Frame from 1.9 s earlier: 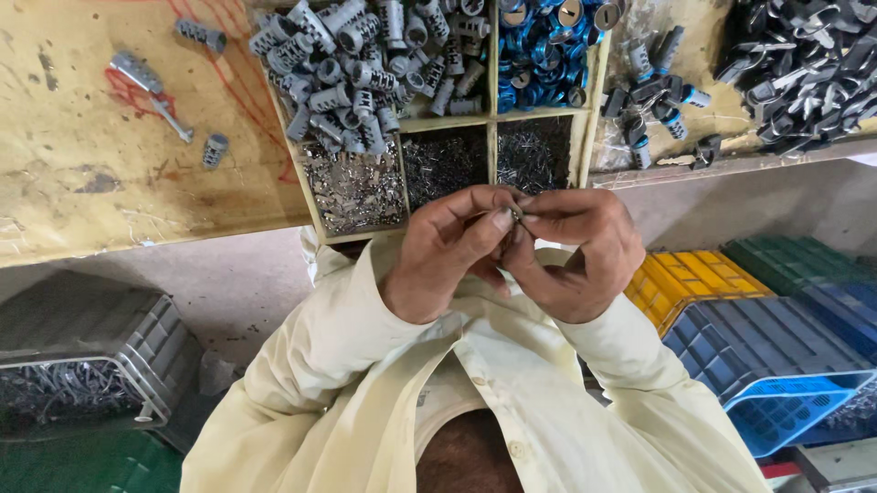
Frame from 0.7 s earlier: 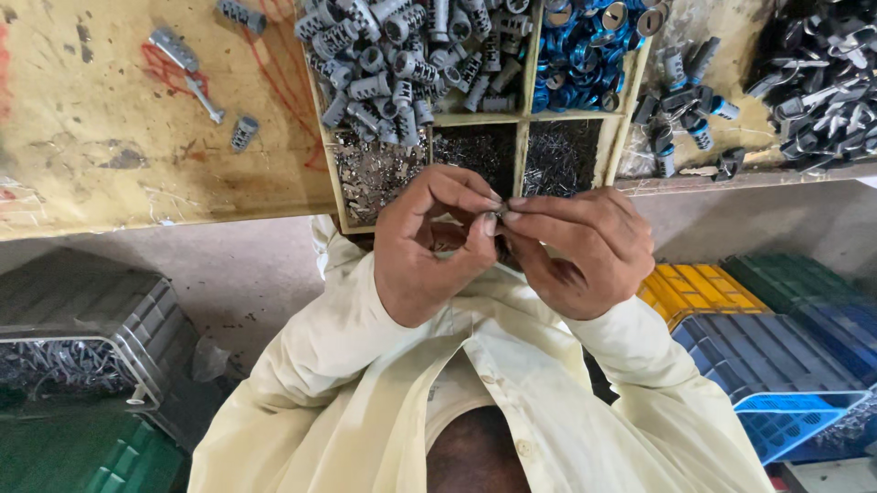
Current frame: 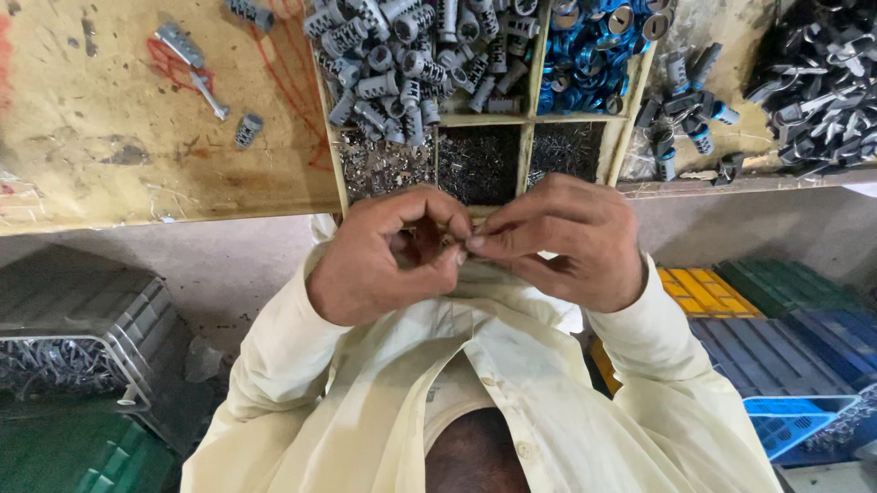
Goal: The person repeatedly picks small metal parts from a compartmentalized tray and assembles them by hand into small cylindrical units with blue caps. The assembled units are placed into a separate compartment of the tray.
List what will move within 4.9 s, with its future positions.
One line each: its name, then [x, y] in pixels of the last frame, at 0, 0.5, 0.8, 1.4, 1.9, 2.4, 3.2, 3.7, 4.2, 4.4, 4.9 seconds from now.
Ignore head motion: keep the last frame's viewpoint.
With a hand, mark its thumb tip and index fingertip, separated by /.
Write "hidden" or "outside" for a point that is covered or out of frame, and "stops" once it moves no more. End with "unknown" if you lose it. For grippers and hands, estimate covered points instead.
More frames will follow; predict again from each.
black keys with blue-capped lock cylinders: [666, 140] [666, 140] [666, 140] [666, 140] [666, 140] [666, 140] [666, 140] [666, 140] [666, 140] [671, 154] [621, 227]
grey slotted lock cylinder: hidden [496, 23] [501, 225] [497, 228] [529, 227] [491, 214] [521, 222] [520, 221] [569, 254] [577, 233] [572, 245]
blue metal cap: hidden hidden hidden hidden hidden hidden [532, 215] [524, 225] [580, 258] [595, 238] [594, 250]
tiny metal shutter and spring assembly: [463, 244] [442, 212] [486, 237] [487, 228] hidden hidden hidden hidden hidden hidden hidden
left hand: [452, 258]/[457, 240] [434, 225]/[426, 202] [475, 249]/[466, 228] [479, 247]/[461, 229] [518, 256]/[514, 224] [484, 249]/[494, 213] [506, 245]/[518, 204] [503, 237]/[518, 200] [567, 282]/[584, 247] [572, 254]/[591, 222] [570, 264]/[593, 236]
right hand: [491, 255]/[486, 241] [516, 55]/[517, 47] [517, 241]/[509, 212] [511, 229]/[507, 209] [513, 228]/[541, 210] [601, 75]/[621, 66] [548, 219]/[562, 198] [542, 231]/[546, 216] [588, 272]/[591, 255] [670, 150]/[696, 128] [667, 269]/[692, 250]

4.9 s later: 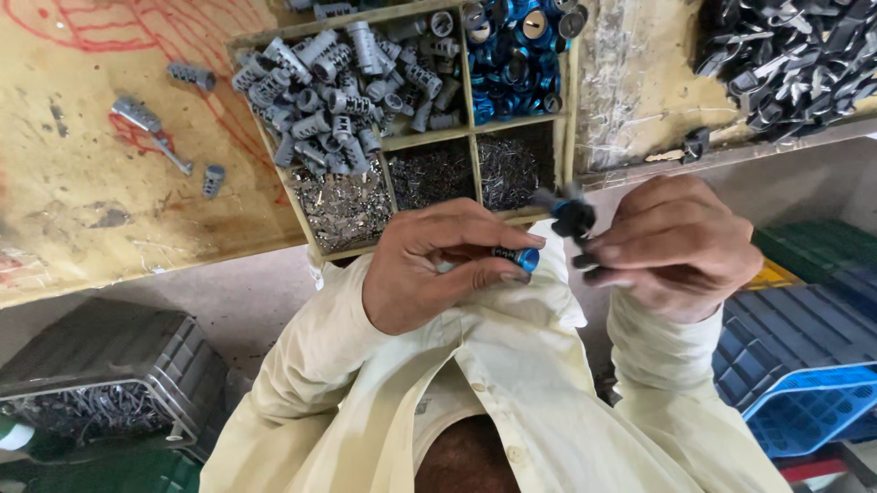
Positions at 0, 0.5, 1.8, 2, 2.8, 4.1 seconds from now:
black keys with blue-capped lock cylinders: [575, 226] [511, 237] hidden hidden hidden hidden
grey slotted lock cylinder: [507, 256] [439, 278] hidden hidden hidden hidden
blue metal cap: [529, 259] [463, 274] hidden hidden hidden hidden
tiny metal shutter and spring assembly: hidden hidden hidden [352, 250] [446, 232] [442, 244]
left hand: [508, 275]/[524, 245] [465, 296]/[461, 262] [331, 262]/[321, 248] [352, 269]/[348, 245] [414, 242]/[426, 221] [424, 254]/[425, 236]
right hand: [601, 270]/[621, 248] [521, 290]/[521, 289] [428, 216]/[422, 204] [415, 229]/[412, 215] [474, 229]/[475, 216] [458, 244]/[461, 229]

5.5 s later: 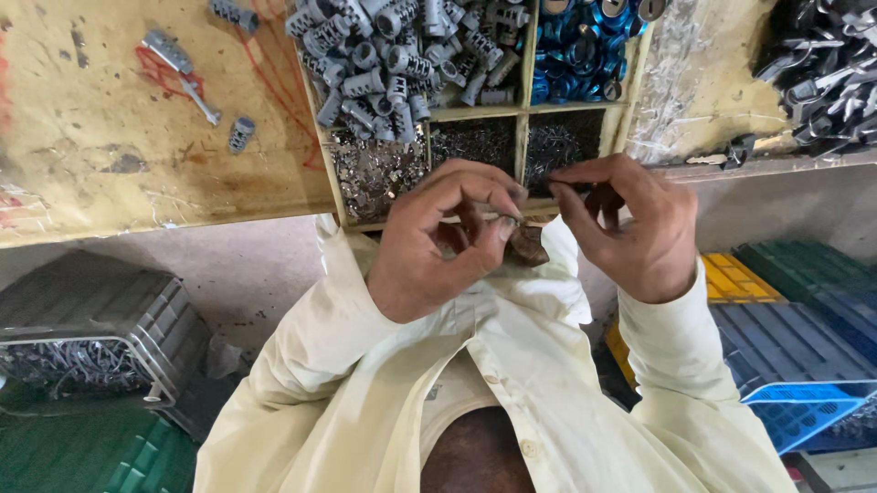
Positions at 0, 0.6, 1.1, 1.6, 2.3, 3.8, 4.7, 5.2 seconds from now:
pair of black-headed keys on a ring: [737, 152] [737, 152] [737, 152] [737, 152] [737, 152] [737, 152] [737, 152] [717, 157]
grey slotted lock cylinder: hidden hidden hidden [466, 92] [487, 235] [499, 217] [540, 272] [541, 238]
blue metal cap: hidden hidden hidden hidden hidden hidden [542, 278] [551, 243]
tiny metal shutter and spring assembly: [515, 219] [519, 202] [486, 230] [448, 221] [474, 235] hidden hidden hidden
left hand: [500, 231]/[502, 216] [498, 206]/[524, 207] [473, 243]/[474, 227] [439, 234]/[436, 213] [462, 249]/[454, 231] [490, 247]/[503, 186] [519, 307]/[529, 258] [518, 266]/[531, 229]
right hand: [562, 194]/[571, 182] [528, 208]/[549, 206] [497, 231]/[514, 215] [485, 111]/[479, 76] [503, 227]/[506, 211] [586, 122]/[605, 120] [538, 287]/[527, 250] [712, 177]/[750, 171]

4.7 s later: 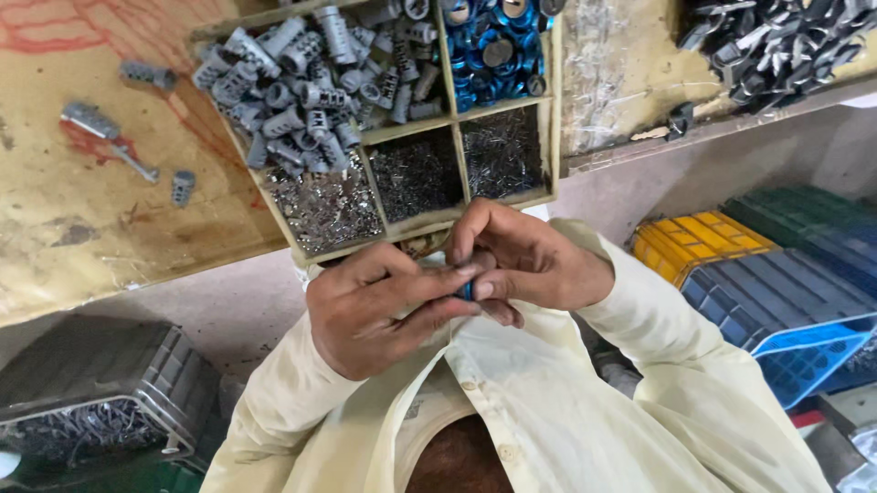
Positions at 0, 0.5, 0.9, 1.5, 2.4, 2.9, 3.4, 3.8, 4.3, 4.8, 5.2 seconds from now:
pair of black-headed keys on a ring: [680, 120] [638, 132] [475, 220] [632, 103] [586, 97] stops
grey slotted lock cylinder: [456, 285] [449, 254] [421, 248] [606, 84] [604, 75] stops
blue metal cap: [467, 288] [464, 256] [441, 245] [619, 93] [595, 84] stops
tiny metal shutter and spring assembly: hidden hidden hidden hidden hidden [329, 278] [399, 261] [307, 228] [417, 246] [403, 235] [409, 255]
left hand: [463, 315]/[459, 267] [456, 275]/[459, 237] [424, 268]/[428, 234] [349, 244]/[327, 223] [317, 241]/[309, 230] [325, 292]/[316, 285] [384, 274]/[389, 260] [309, 233]/[278, 239] [394, 258]/[404, 236] [390, 261]/[383, 233] [393, 267]/[401, 253]
right hand: [482, 292]/[466, 256] [638, 151]/[670, 140] [508, 222]/[503, 221] [593, 127]/[583, 122] [385, 209]/[382, 200] [414, 215]/[412, 199] [409, 253]/[417, 250] [423, 204]/[413, 193] [439, 249]/[436, 235] [428, 240]/[429, 217] [465, 181]/[481, 176]

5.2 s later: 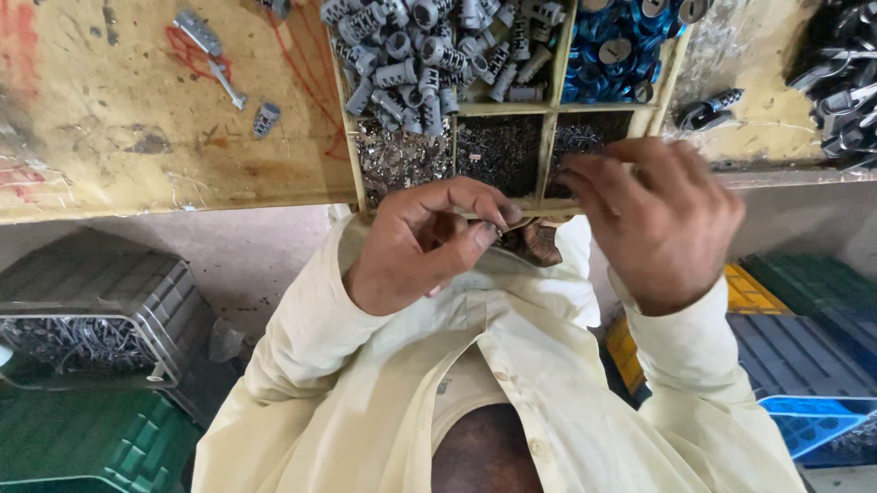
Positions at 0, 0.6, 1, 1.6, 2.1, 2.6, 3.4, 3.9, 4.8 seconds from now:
pair of black-headed keys on a ring: [702, 116] [702, 116] [702, 116] [702, 116] [702, 116] [702, 116] [702, 116] [702, 116] [621, 203]
grey slotted lock cylinder: [729, 97] [729, 97] [729, 97] [729, 97] [729, 97] [729, 97] [729, 97] [729, 97] [598, 132]
blue metal cap: [717, 104] [717, 104] [717, 104] [717, 104] [717, 104] [717, 104] [717, 104] [717, 104] [611, 164]
grey slotted lock cylinder: hidden hidden hidden hidden [534, 233] [550, 211] [546, 221] [539, 242] [561, 248]
blue metal cap: hidden hidden hidden hidden hidden hidden [568, 209] [546, 248] [579, 251]
tiny metal shutter and spring assembly: [499, 231] [558, 210] [525, 226] [434, 211] [516, 234] hidden hidden hidden hidden
left hand: [479, 240]/[491, 228] [535, 213]/[560, 209] [514, 242]/[509, 223] [418, 227]/[421, 207] [503, 251]/[491, 235] [523, 243]/[522, 213] [530, 248]/[552, 198] [538, 262]/[546, 219] [561, 260]/[580, 234]
right hand: [565, 171]/[585, 170] [559, 218]/[587, 220] [527, 230]/[552, 224] [465, 76]/[461, 62] [544, 229]/[548, 212] [537, 226]/[564, 200] [587, 206]/[603, 189] [562, 254]/[567, 224] [616, 246]/[661, 215]

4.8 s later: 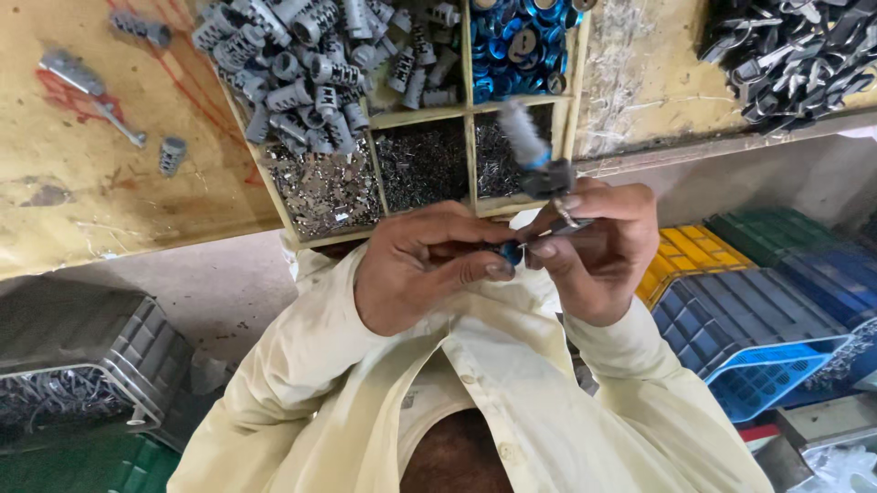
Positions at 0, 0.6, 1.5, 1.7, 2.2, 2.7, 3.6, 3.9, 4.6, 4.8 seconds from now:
pair of black-headed keys on a ring: [552, 199] [444, 250] hidden hidden hidden hidden hidden hidden hidden hidden
grey slotted lock cylinder: [521, 130] [420, 209] hidden hidden hidden hidden hidden hidden hidden hidden
blue metal cap: [537, 160] [430, 217] hidden hidden hidden hidden hidden hidden hidden hidden
grey slotted lock cylinder: [493, 252] [407, 263] hidden hidden hidden hidden hidden hidden hidden hidden
blue metal cap: [511, 253] [426, 262] hidden hidden hidden hidden hidden hidden hidden hidden
tiny metal shutter and spring assembly: hidden hidden [335, 230] [320, 287] [444, 227] [443, 230] [431, 228] [430, 240] [433, 255] [461, 238]
left hand: [494, 264]/[510, 235] [415, 283]/[415, 244] [330, 247]/[312, 225] [305, 288]/[321, 283] [415, 239]/[425, 216] [421, 239]/[425, 217] [409, 245]/[404, 226] [410, 257]/[407, 235] [429, 267]/[432, 246] [449, 263]/[444, 236]
right hand: [548, 243]/[585, 209] [435, 274]/[434, 249] [411, 200]/[403, 189] [419, 202]/[408, 191] [465, 224]/[469, 215] [470, 229]/[469, 226] [446, 232]/[447, 219] [450, 246]/[451, 224] [494, 181]/[497, 175] [526, 179]/[533, 171]

